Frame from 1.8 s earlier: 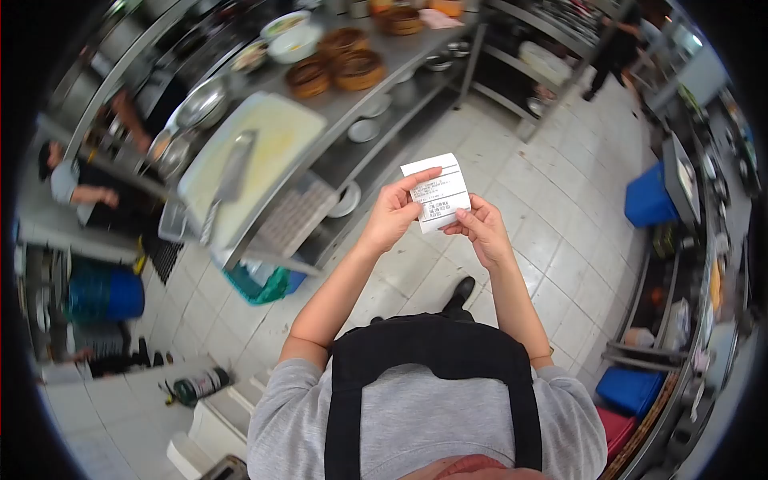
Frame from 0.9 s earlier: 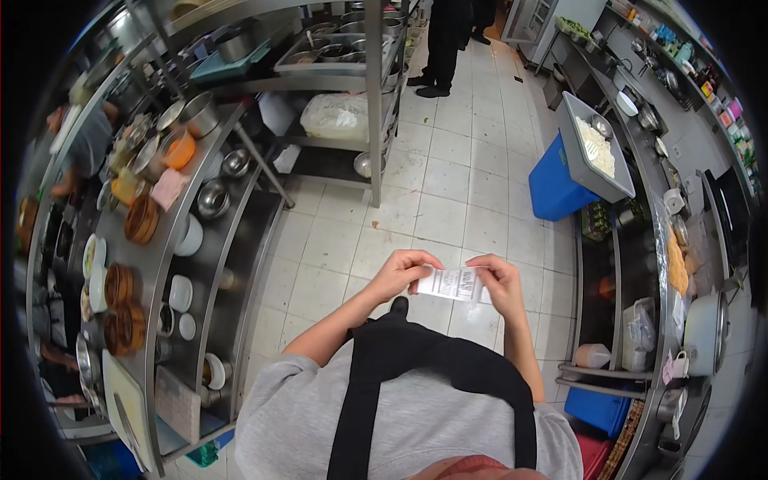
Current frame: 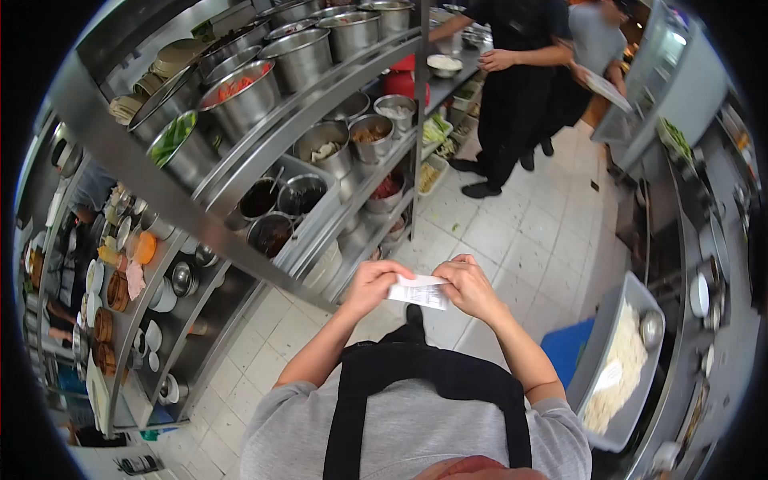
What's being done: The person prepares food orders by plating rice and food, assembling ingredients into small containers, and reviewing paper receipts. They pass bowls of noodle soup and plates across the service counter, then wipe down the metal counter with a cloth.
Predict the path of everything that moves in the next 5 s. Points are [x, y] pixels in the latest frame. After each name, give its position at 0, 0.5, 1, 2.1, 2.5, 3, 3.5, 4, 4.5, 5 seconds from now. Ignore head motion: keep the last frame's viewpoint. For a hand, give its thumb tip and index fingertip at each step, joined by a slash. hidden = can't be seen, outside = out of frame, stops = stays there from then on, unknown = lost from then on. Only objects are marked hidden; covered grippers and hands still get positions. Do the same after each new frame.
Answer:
printed paper order slip: [419, 290] outside hidden hidden hidden hidden hidden hidden hidden hidden
left hand: [396, 279]/[409, 278] [409, 115]/[411, 109] [401, 146]/[394, 143] [296, 376]/[288, 366] [192, 451]/[187, 445] [124, 429]/[123, 424] [83, 355]/[83, 352] [77, 318]/[79, 314] [98, 286]/[104, 283] [90, 288]/[96, 291]
right hand: [442, 284]/[439, 280] [457, 4]/[452, 6] outside [304, 343]/[299, 352] [177, 384]/[177, 386] [102, 328]/[103, 329] [94, 293]/[96, 291] [93, 303]/[96, 304] [97, 254]/[101, 259] [97, 254]/[99, 260]

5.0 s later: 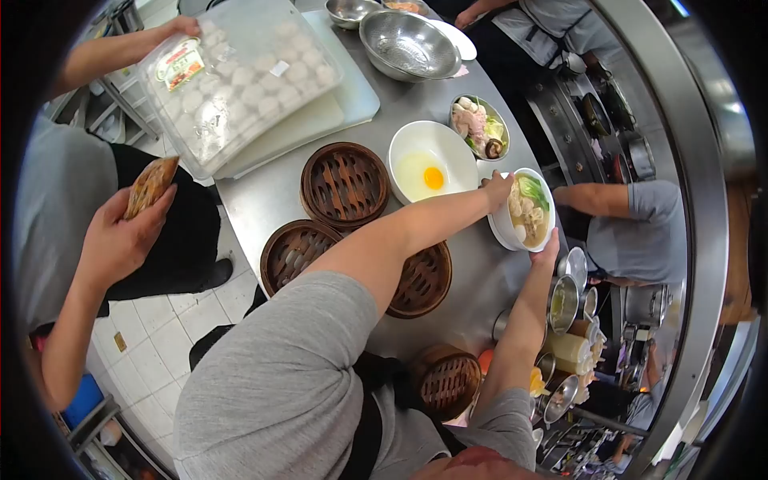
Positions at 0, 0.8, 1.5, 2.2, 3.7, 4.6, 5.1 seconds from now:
white bowl of noodle soup with saucer: [527, 210] [534, 295] [340, 394] [129, 429] hidden hidden hidden
left hand: [513, 173]/[497, 172] [514, 261]/[517, 270] [231, 443]/[264, 426] [109, 459]/[115, 434] unknown
right hand: [557, 226]/[543, 216] [568, 308]/[553, 291] [421, 390]/[397, 367] [119, 414]/[121, 404] unknown

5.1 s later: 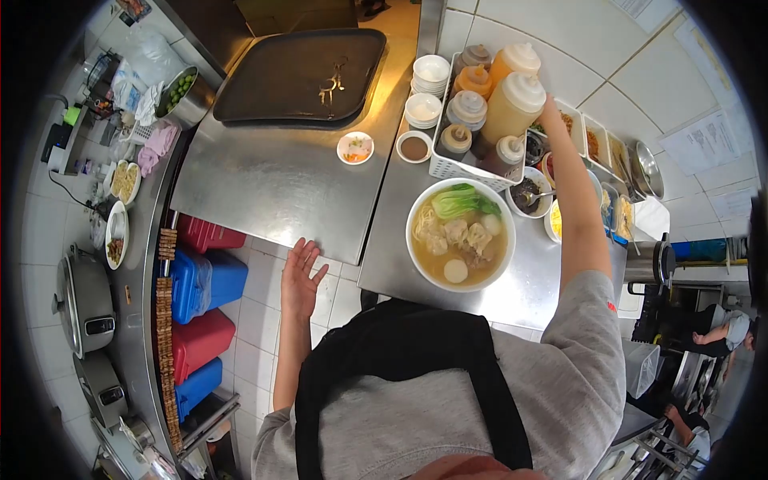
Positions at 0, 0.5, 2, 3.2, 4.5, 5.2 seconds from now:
left hand: [289, 251]/[304, 239] [286, 229]/[304, 217] [323, 228]/[325, 214] [312, 236]/[314, 222] [366, 253]/[370, 237] [399, 232]/[405, 213]
right hand: [520, 101]/[525, 93] [515, 187]/[509, 178] [628, 159]/[629, 161] [653, 167]/[655, 168] [628, 165]/[637, 165] [515, 234]/[501, 226]

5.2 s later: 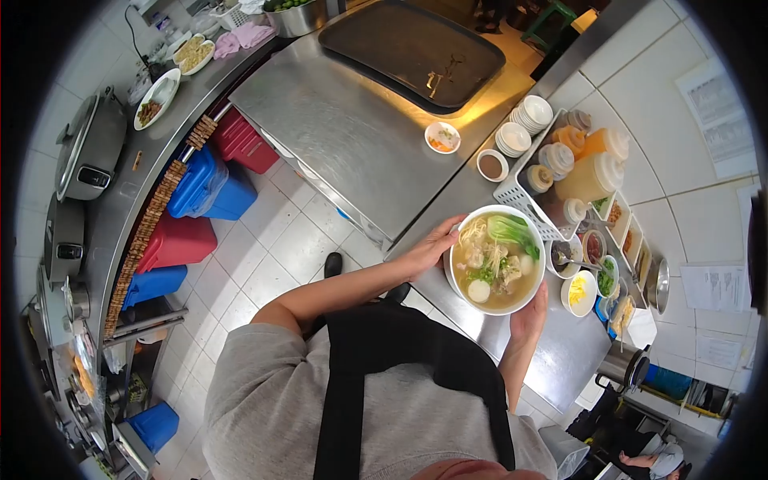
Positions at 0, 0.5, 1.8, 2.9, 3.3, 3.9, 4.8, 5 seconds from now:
white bowl of noodle soup with saucer: [496, 259] [406, 207] [443, 56] [312, 10] stops
metal rice mold cup: [163, 90] [163, 90] [163, 90] [159, 87] [158, 88] [147, 91] [127, 101] [125, 103]
round metal rice mold insert: hidden hidden hidden hidden hidden [156, 91] [131, 83] [134, 90]
left hand: [458, 230]/[465, 217] [355, 169]/[371, 163] [409, 36]/[410, 34] [161, 95]/[155, 95] [159, 91]/[156, 94] [141, 93]/[146, 94] [126, 101]/[128, 104] [121, 107]/[126, 109]
right hand: [544, 282]/[536, 270] [467, 233]/[461, 221] [482, 65]/[473, 65] [163, 84]/[162, 89] [162, 87]/[163, 88] [163, 90]/[162, 88] [130, 76]/[135, 74] [134, 84]/[138, 81]

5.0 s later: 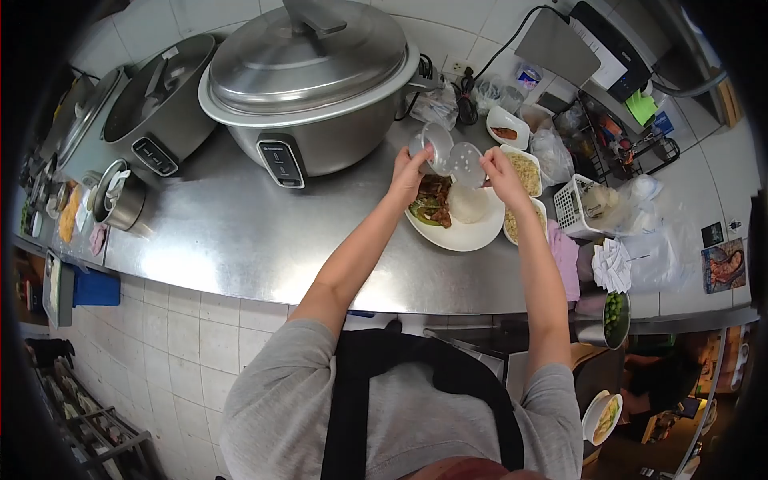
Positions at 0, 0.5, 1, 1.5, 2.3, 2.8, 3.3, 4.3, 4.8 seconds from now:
metal rice mold cup: [433, 146] [420, 190] [88, 228] [98, 195] [77, 224] [77, 230] [80, 220] [78, 205] [79, 194]
round metal rice mold insert: [467, 164] [424, 187] [88, 226] [96, 193] [75, 222] [76, 227] [80, 218] [77, 203] hidden
white plastic rice spoon: hidden hidden [117, 181] [117, 181] [101, 194] [107, 188] [107, 188] [116, 167] hidden
left hand: [427, 146]/[420, 143] [391, 182]/[409, 183] [81, 246]/[86, 245] [86, 208]/[95, 210] [63, 238]/[69, 238] [66, 242]/[72, 239] [69, 232]/[75, 229] [69, 213]/[72, 212] [78, 196]/[74, 192]
right hand: [479, 160]/[484, 166] [493, 169]/[496, 167] [474, 241]/[463, 254] [444, 259]/[442, 278] [98, 197]/[99, 194] [93, 168]/[89, 165] [107, 158]/[107, 155] [118, 189]/[116, 187] [109, 180]/[108, 178]

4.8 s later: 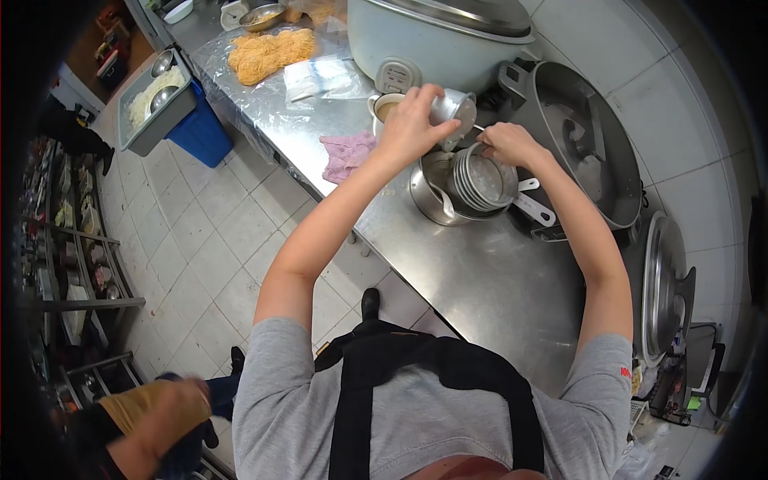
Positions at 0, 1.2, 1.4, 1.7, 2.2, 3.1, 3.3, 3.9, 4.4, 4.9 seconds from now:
white plate of meat, greens and rice: [613, 386] [613, 386] [613, 386] [613, 392] outside outside stops
left hand: [455, 123]/[436, 94] [570, 415]/[573, 412] [588, 415]/[588, 408] [598, 393]/[600, 386] [571, 464]/[573, 460] outside [587, 462]/[582, 463] [587, 440]/[597, 418] [579, 431]/[590, 423] [578, 431]/[590, 422]
right hand: [489, 155]/[482, 144] [545, 416]/[551, 410] [444, 479]/[460, 473] outside outside unknown

